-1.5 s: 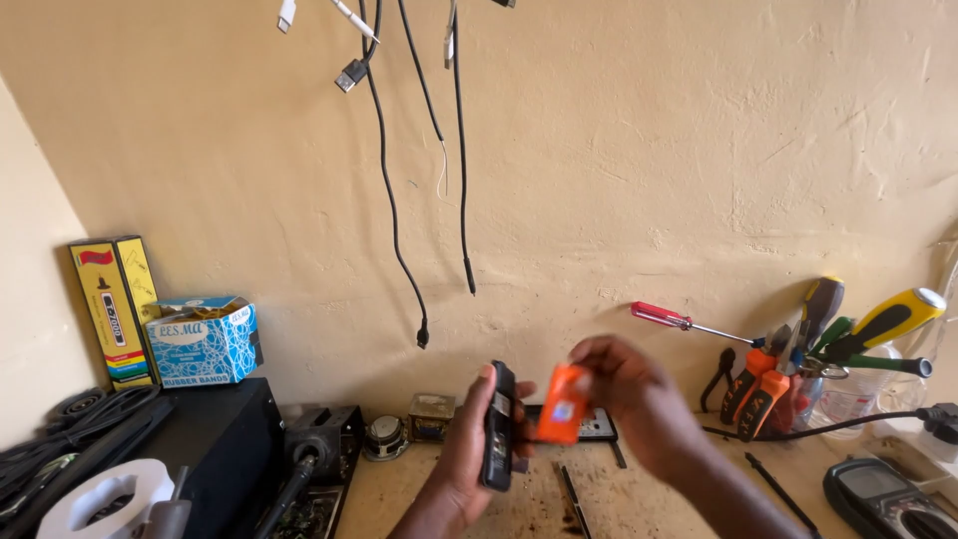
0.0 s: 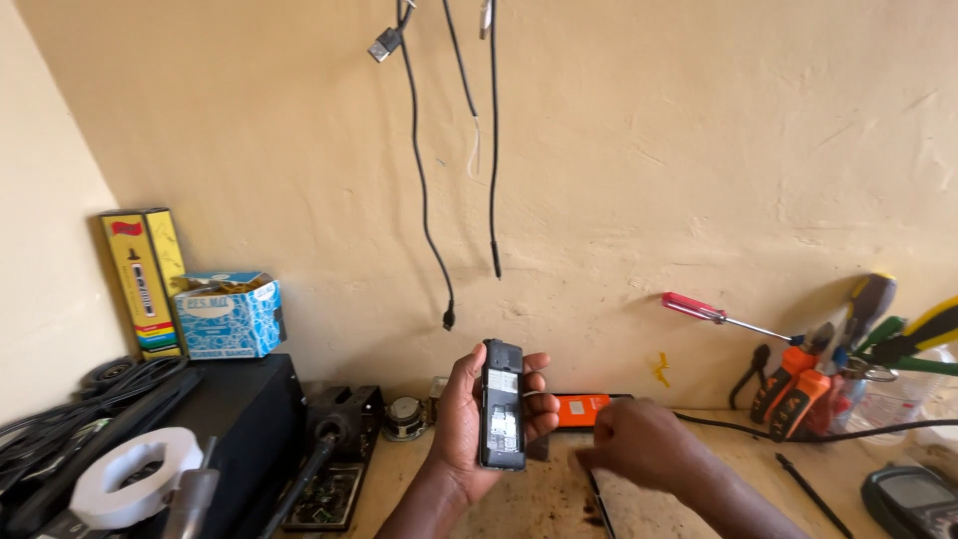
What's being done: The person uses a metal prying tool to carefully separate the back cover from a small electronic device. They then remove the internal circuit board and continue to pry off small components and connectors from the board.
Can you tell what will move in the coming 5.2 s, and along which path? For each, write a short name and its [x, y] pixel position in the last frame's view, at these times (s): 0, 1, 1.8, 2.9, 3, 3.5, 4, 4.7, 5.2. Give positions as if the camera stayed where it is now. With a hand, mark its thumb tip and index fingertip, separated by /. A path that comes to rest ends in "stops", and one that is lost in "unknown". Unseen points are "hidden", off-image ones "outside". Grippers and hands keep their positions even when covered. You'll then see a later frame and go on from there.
black keypad phone: [503, 406] [530, 433] [564, 427] [541, 433] stops
thin metal prying tool: [599, 502] [622, 404] [577, 383] [626, 356] [629, 358] [622, 362] [607, 370] [601, 372] [615, 375]
left hand: [482, 348]/[546, 360] [561, 411]/[549, 409] [560, 452]/[577, 385] [579, 423]/[564, 405] [580, 426]/[567, 408] [583, 429]/[575, 409] [580, 427]/[572, 415] [580, 433]/[572, 430] [571, 415]/[571, 408]
right hand: [577, 458]/[611, 454] [606, 376]/[610, 386] [573, 417]/[572, 380] [592, 383]/[597, 367] [596, 378]/[595, 372] [593, 378]/[595, 374] [581, 393]/[586, 390] [571, 400]/[581, 392] [579, 391]/[593, 383]

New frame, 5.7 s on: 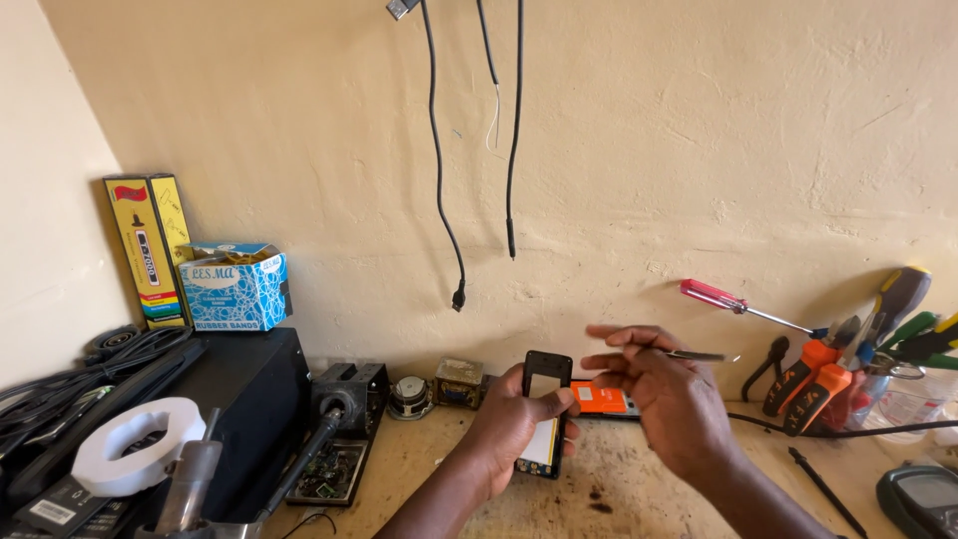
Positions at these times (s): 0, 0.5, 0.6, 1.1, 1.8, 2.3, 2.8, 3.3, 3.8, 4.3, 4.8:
black keypad phone: [543, 415] [549, 411] [549, 411] [549, 407] [547, 409] [554, 420] [558, 432] [556, 440] stops
thin metal prying tool: [677, 355] [591, 428] [593, 442] [612, 440] [666, 364] [649, 362] [641, 362] [628, 370] [636, 373] [643, 380] [643, 379]
left hand: [570, 393]/[565, 382] [569, 402]/[568, 388] [567, 401]/[574, 385] [557, 405]/[573, 374] [553, 405]/[574, 383] [561, 416]/[580, 394] [569, 404]/[591, 397] [571, 415]/[587, 407] stops
right hand: [633, 356]/[612, 348] [578, 403]/[571, 393] [565, 403]/[558, 391] [582, 400]/[590, 402] [637, 341]/[585, 346] [603, 368]/[587, 352] [590, 380]/[605, 367] [586, 389]/[596, 382] [590, 393]/[602, 382] stops

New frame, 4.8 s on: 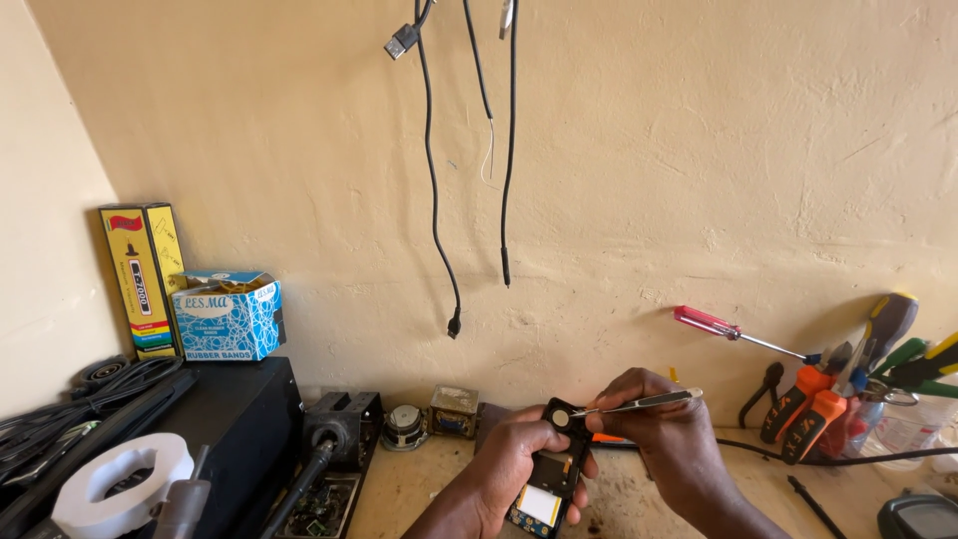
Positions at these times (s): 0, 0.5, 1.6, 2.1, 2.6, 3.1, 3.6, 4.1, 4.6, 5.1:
black keypad phone: [552, 469] [553, 466] [551, 465] [549, 466] [548, 462] [546, 461] [544, 461] [541, 458] [541, 455] [547, 448]
thin metal prying tool: [638, 403] [635, 397] [636, 408] [636, 405] [638, 396] [630, 395] [635, 405] [638, 406] [632, 403] [661, 402]
left hand: [564, 441]/[588, 431] [563, 436]/[585, 427] [561, 441]/[585, 434] [561, 440]/[586, 431] [560, 433]/[585, 425] [559, 433]/[582, 426] [561, 434]/[583, 432] [554, 428]/[581, 423] [554, 428]/[584, 415] [560, 421]/[575, 407]
right hand: [586, 421]/[602, 412] [586, 414]/[601, 407] [586, 417]/[591, 406] [588, 419]/[591, 413] [586, 410]/[595, 403] [583, 410]/[589, 405] [583, 416]/[596, 413] [583, 413]/[594, 414] [580, 410]/[589, 405] [595, 394]/[583, 395]

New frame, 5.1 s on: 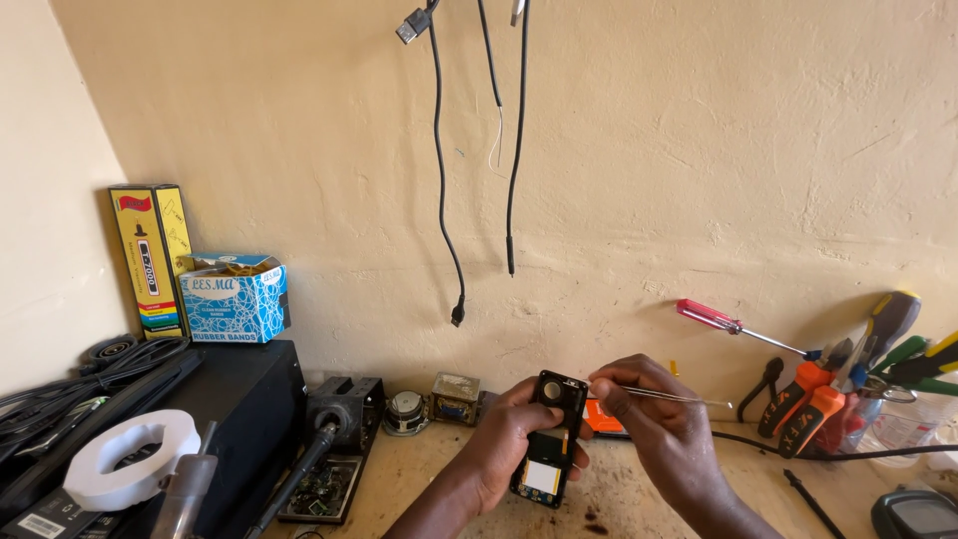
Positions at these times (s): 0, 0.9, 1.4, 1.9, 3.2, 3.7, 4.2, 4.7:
black keypad phone: [549, 439] [553, 441] [554, 446] [543, 433] [554, 454] stops
thin metal prying tool: [665, 395] [629, 433] [620, 437] [621, 447] [648, 376] [640, 372] [633, 378] [641, 380]
left hand: [562, 412]/[578, 399] [571, 404]/[581, 401] [572, 417]/[584, 420] [561, 404]/[568, 400] [565, 405]/[561, 400] [563, 408]/[558, 411] stops
right hand: [599, 386]/[587, 387] [581, 400]/[578, 391] [587, 398]/[590, 413] [577, 400]/[579, 411] [597, 383]/[582, 373] [588, 392]/[595, 384] [586, 401]/[598, 393] [588, 403]/[595, 400]

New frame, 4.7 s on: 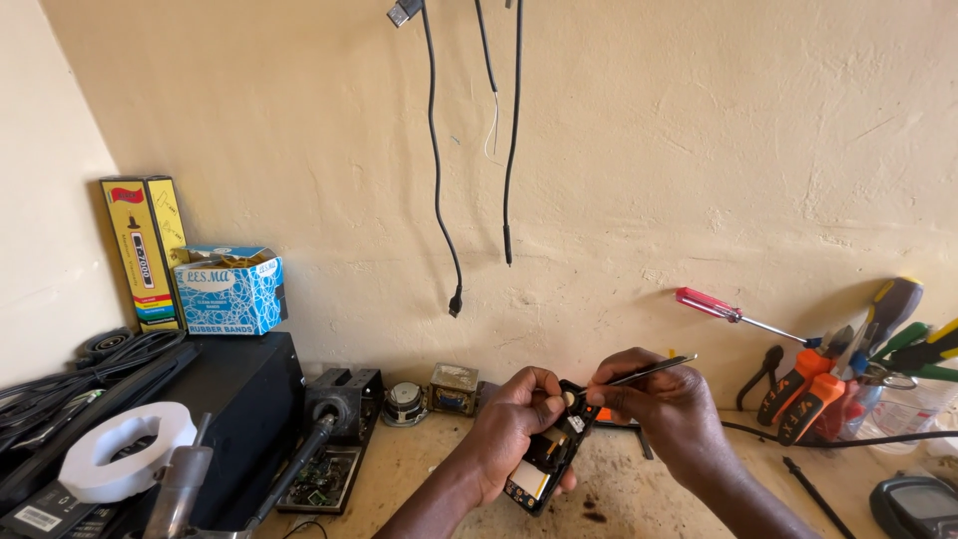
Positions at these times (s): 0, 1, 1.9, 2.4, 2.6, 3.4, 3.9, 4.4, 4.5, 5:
thin metal prying tool: [641, 371] [645, 368] [643, 367] [654, 356] [657, 353] [642, 371] [639, 375] [598, 383] [596, 390] [595, 382]
left hand: [560, 401]/[557, 402] [559, 396]/[555, 392] [565, 400]/[566, 377] [564, 407]/[559, 381] [567, 406]/[563, 379] [565, 403]/[564, 379] [565, 408]/[570, 383] [566, 404]/[568, 381] [572, 401]/[569, 379] [578, 405]/[579, 374]
right hand: [588, 394]/[594, 391] [594, 384]/[598, 383] [597, 381]/[595, 376] [602, 366]/[601, 370] [615, 360]/[601, 366] [592, 372]/[590, 372] [596, 376]/[590, 379] [575, 388]/[575, 376] [575, 391]/[575, 388] [570, 393]/[570, 391]

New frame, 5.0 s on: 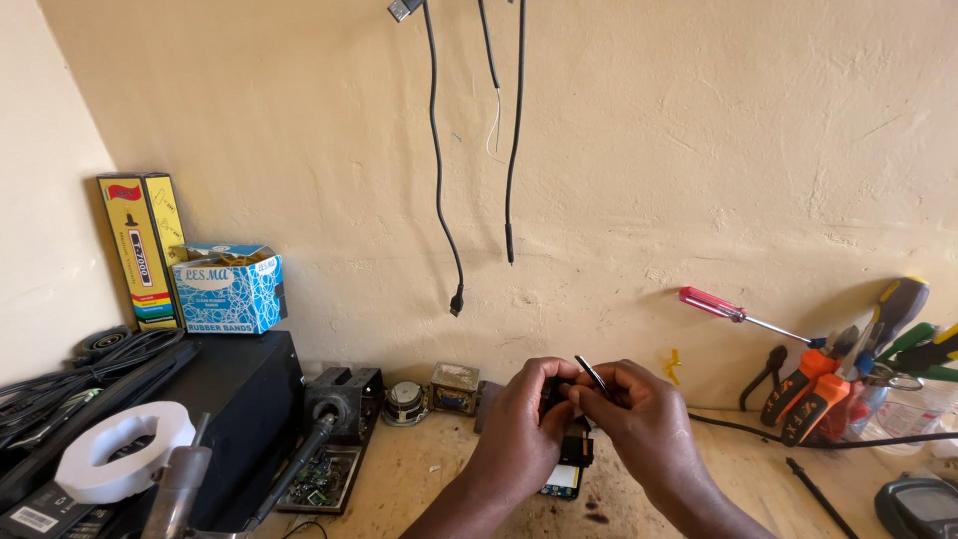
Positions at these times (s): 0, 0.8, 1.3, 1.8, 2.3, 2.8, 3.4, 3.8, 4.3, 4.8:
black keypad phone: [567, 437] [560, 437] [565, 437] [561, 427] [563, 426] [566, 434] [552, 420] [559, 425] [564, 424] [553, 390]
thin metal prying tool: [597, 380] [593, 383] [597, 379] [607, 370] [594, 394] [597, 365] [585, 406] [570, 430] [637, 353] [630, 353]
left hand: [579, 404]/[581, 373] [557, 390]/[562, 383] [554, 388]/[568, 381] [550, 386]/[559, 366] [535, 383]/[553, 374] [544, 362]/[563, 383] [525, 349]/[546, 370] [525, 350]/[552, 374] [535, 350]/[573, 378] [538, 409]/[534, 337]
right hand: [572, 392]/[571, 389] [571, 398]/[571, 384] [572, 397]/[571, 384] [582, 391]/[583, 381] [585, 433]/[567, 396] [583, 381]/[581, 383] [557, 446]/[547, 403] [564, 447]/[557, 422] [624, 338]/[603, 379] [596, 379]/[602, 369]

